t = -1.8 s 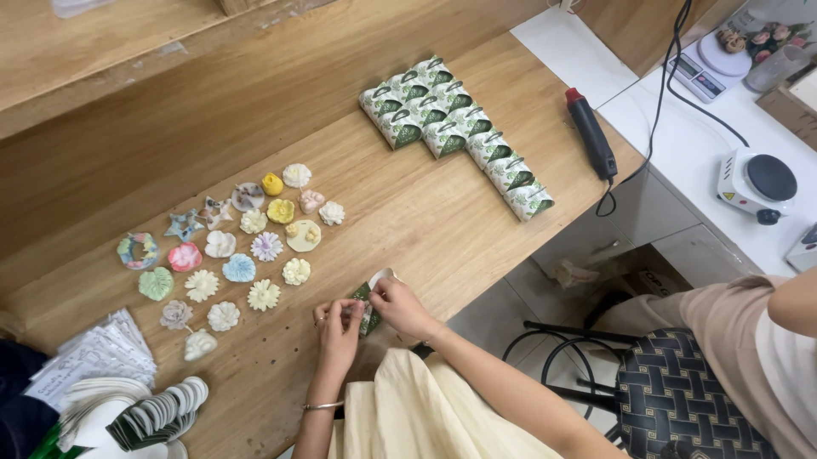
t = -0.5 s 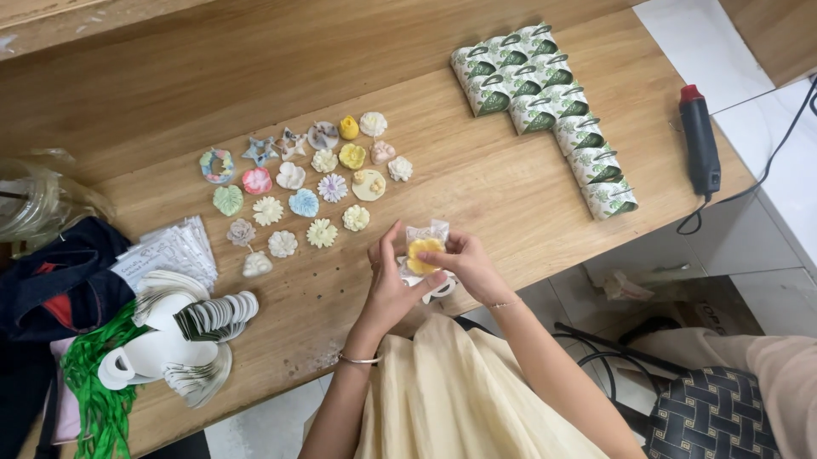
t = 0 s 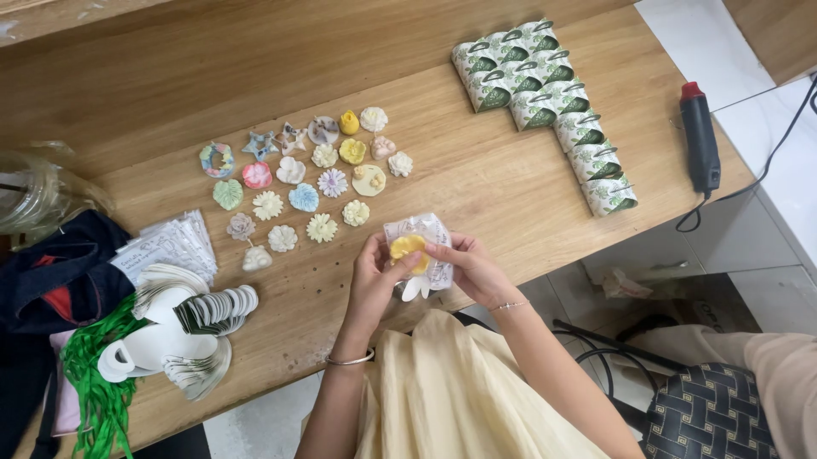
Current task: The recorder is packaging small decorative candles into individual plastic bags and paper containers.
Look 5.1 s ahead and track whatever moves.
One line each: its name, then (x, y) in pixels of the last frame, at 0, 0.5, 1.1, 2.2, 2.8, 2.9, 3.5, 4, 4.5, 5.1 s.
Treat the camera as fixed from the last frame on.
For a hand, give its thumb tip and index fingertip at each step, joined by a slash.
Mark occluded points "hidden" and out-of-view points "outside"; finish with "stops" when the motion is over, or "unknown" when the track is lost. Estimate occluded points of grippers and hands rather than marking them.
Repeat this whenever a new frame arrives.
bright yellow flower candle: (408, 252) (412, 257) (390, 249) (435, 241) (437, 238) (435, 240) (432, 251) (435, 251) (421, 235) (413, 228)
printed clear plastic bag: (423, 249) (429, 256) (407, 246) (393, 241) (397, 301) (406, 304) (414, 307) (408, 320) (423, 310) (398, 316)
left hand: (417, 254)/(406, 236) (415, 259)/(414, 241) (398, 248)/(379, 235) (368, 239)/(364, 235) (409, 247)/(395, 243) (431, 257)/(417, 242) (423, 250)/(415, 251) (446, 287)/(402, 209) (421, 243)/(411, 220) (390, 226)/(435, 227)
right hand: (431, 246)/(420, 242) (441, 254)/(428, 241) (471, 232)/(451, 236) (453, 244)/(446, 239) (463, 233)/(452, 232) (457, 239)/(450, 237) (449, 244)/(438, 241) (456, 241)/(436, 232) (457, 236)/(431, 234) (459, 232)/(434, 221)

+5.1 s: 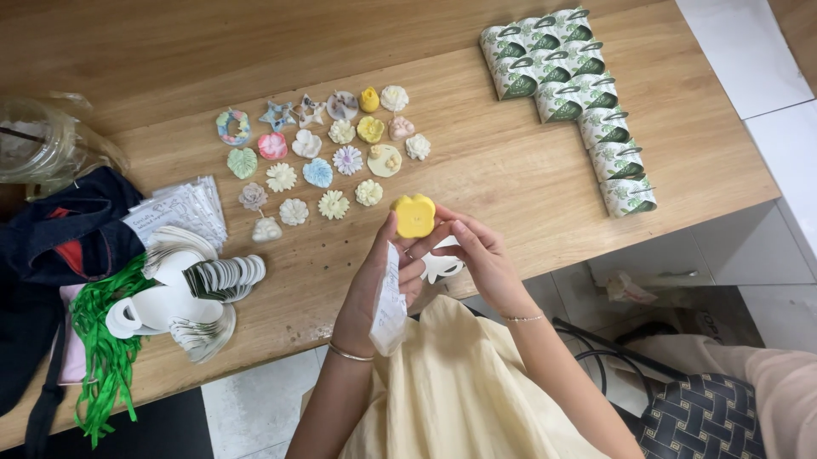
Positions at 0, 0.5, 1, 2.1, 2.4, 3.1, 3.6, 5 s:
bright yellow flower candle: (414, 215) (433, 234) (444, 240) (463, 251) (473, 255) (435, 234) (438, 245) (397, 192)
printed clear plastic bag: (389, 303) (411, 306) (413, 326) (435, 328) (443, 323) (433, 290) (423, 315) (344, 239)
left hand: (389, 211)/(436, 217) (413, 231)/(455, 243) (419, 245)/(448, 244) (483, 294)/(465, 220) (484, 284)/(469, 224) (450, 253)/(422, 211) (447, 270)/(425, 222) (312, 235)/(318, 234)
right hand: (460, 224)/(437, 210) (437, 263)/(449, 200) (442, 267)/(447, 203) (489, 217)/(450, 237) (495, 212)/(450, 241) (462, 262)/(455, 208) (435, 267)/(440, 227) (394, 221)/(410, 188)

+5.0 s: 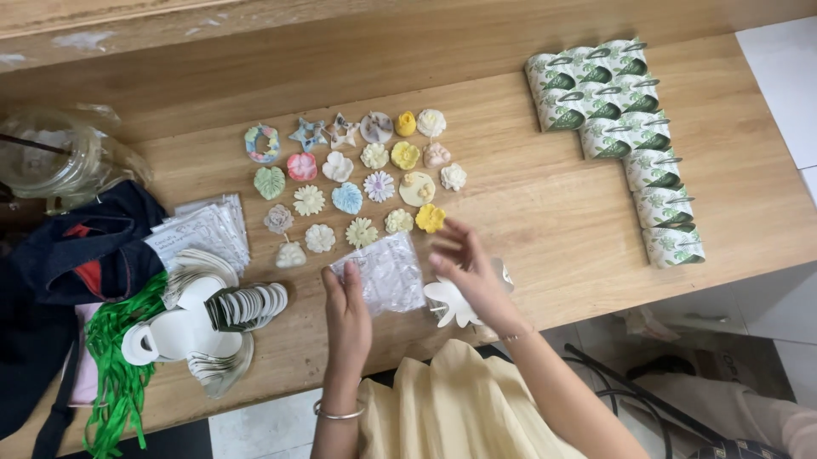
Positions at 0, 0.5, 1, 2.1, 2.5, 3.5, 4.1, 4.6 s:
green leaf-print paper box: (453, 301) (453, 301) (453, 301) (453, 301) (453, 301) (451, 297) (369, 287) (116, 310)
printed clear plastic bag: (382, 274) (394, 279) (416, 300) (334, 336) (117, 216) (207, 224) stops
left hand: (347, 266)/(352, 262) (356, 271)/(353, 272) (370, 286)/(381, 297) (306, 347)/(314, 334) (112, 231)/(113, 210) (408, 300)/(407, 287) (360, 291)/(334, 265) (114, 320)/(85, 346)
right hand: (432, 255)/(449, 220) (428, 282)/(417, 268) (446, 281)/(437, 282) (379, 307)/(374, 305) (375, 291)/(374, 289) (507, 299)/(497, 290) (457, 279)/(451, 253) (435, 281)/(426, 261)

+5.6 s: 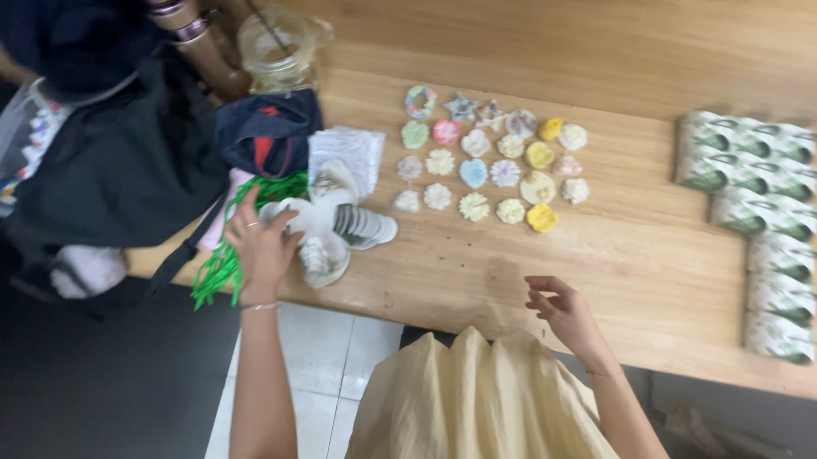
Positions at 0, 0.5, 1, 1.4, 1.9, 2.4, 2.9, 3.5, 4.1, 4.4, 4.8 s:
green leaf-print paper box: (703, 170) (703, 170) (703, 170) (698, 170) (551, 285) (542, 287) (554, 288) (565, 280) (571, 277) (561, 283) (560, 284)
left hand: (301, 236)/(296, 216) (464, 297)/(465, 290) (497, 296)/(501, 291) (521, 292)/(526, 286) (543, 285)/(541, 270) (531, 290)/(526, 277) (543, 283)/(542, 280) (545, 282)/(539, 281) (546, 279)/(542, 254) (521, 265)/(511, 273) (503, 297)/(517, 249)
right hand: (534, 294)/(527, 282) (580, 284)/(570, 274) (732, 179)/(748, 161) (716, 167)/(722, 158) (565, 283)/(570, 277) (553, 285)/(559, 286) (554, 297)/(560, 275) (565, 279)/(564, 278) (552, 277)/(556, 277) (561, 282)/(559, 278) (531, 297)/(556, 273)

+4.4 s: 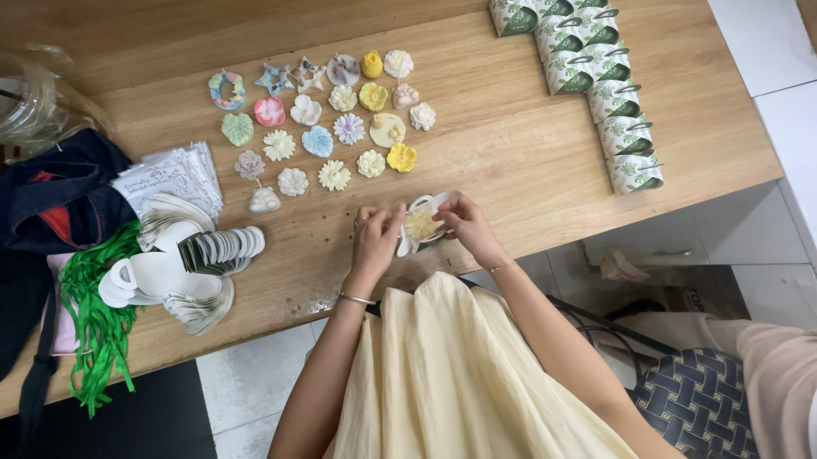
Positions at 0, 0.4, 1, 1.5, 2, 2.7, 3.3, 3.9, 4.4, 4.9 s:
pale yellow daisy candle: (420, 224) (421, 225) (408, 221) (426, 226) (419, 222) (385, 206) (412, 211) (431, 212) (465, 188) (464, 211)
printed clear plastic bag: (420, 223) (421, 224) (410, 221) (431, 210) (431, 219) (407, 204) (424, 211) (420, 207) (399, 263) (450, 274)
left hand: (402, 214)/(398, 225) (399, 250)/(394, 200) (425, 229)/(387, 173) (423, 203)/(421, 197) (430, 221)/(417, 192) (401, 205)/(372, 170) (403, 206)/(397, 181) (400, 203)/(398, 186) (370, 201)/(391, 217) (465, 216)/(459, 212)
right hand: (443, 214)/(441, 211) (424, 239)/(438, 206) (431, 227)/(427, 208) (443, 218)/(433, 193) (450, 226)/(439, 211) (470, 193)/(469, 180) (446, 210)/(442, 195) (455, 212)/(449, 204) (493, 195)/(491, 192) (479, 212)/(476, 209)

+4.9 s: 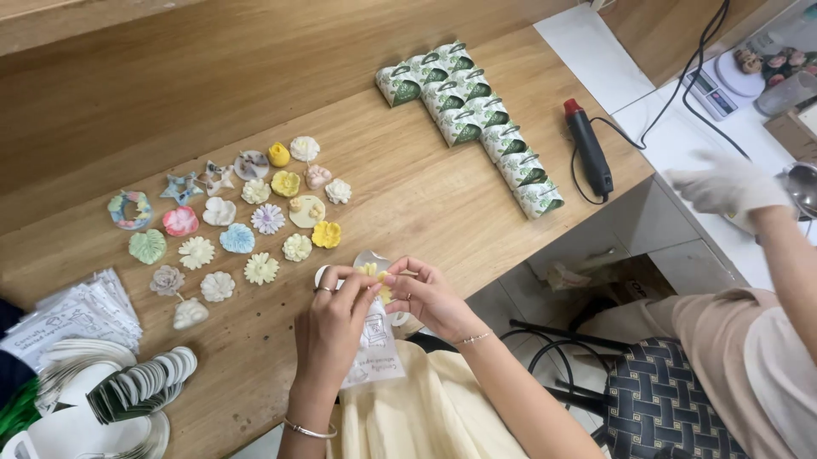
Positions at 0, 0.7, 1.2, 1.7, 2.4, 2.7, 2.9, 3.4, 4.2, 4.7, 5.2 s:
pale yellow daisy candle: (375, 282) (370, 285) (365, 280) (357, 265) (339, 251) (343, 235) (342, 243) (362, 240) (365, 217) (393, 221) (392, 233)
printed clear plastic bag: (374, 347) (353, 372) (354, 369) (353, 378) (279, 422) (299, 387) (319, 365) (347, 338) (375, 327) (359, 346) (383, 337)
left hand: (375, 288)/(370, 284) (378, 312)/(346, 262) (372, 307)/(338, 261) (363, 307)/(320, 264) (307, 318)/(233, 253) (345, 306)/(282, 218) (356, 286)/(304, 211) (383, 277)/(337, 215) (370, 251)/(333, 220) (386, 265)/(340, 204) (418, 268)/(366, 219)
right hand: (393, 277)/(390, 274) (394, 274)/(384, 272) (394, 270)/(372, 257) (387, 260)/(357, 238) (356, 215)/(306, 222) (357, 195)/(319, 227) (361, 192)/(327, 222) (389, 197)/(351, 224) (391, 219)/(361, 198) (430, 211)/(378, 197) (419, 214)/(371, 221)

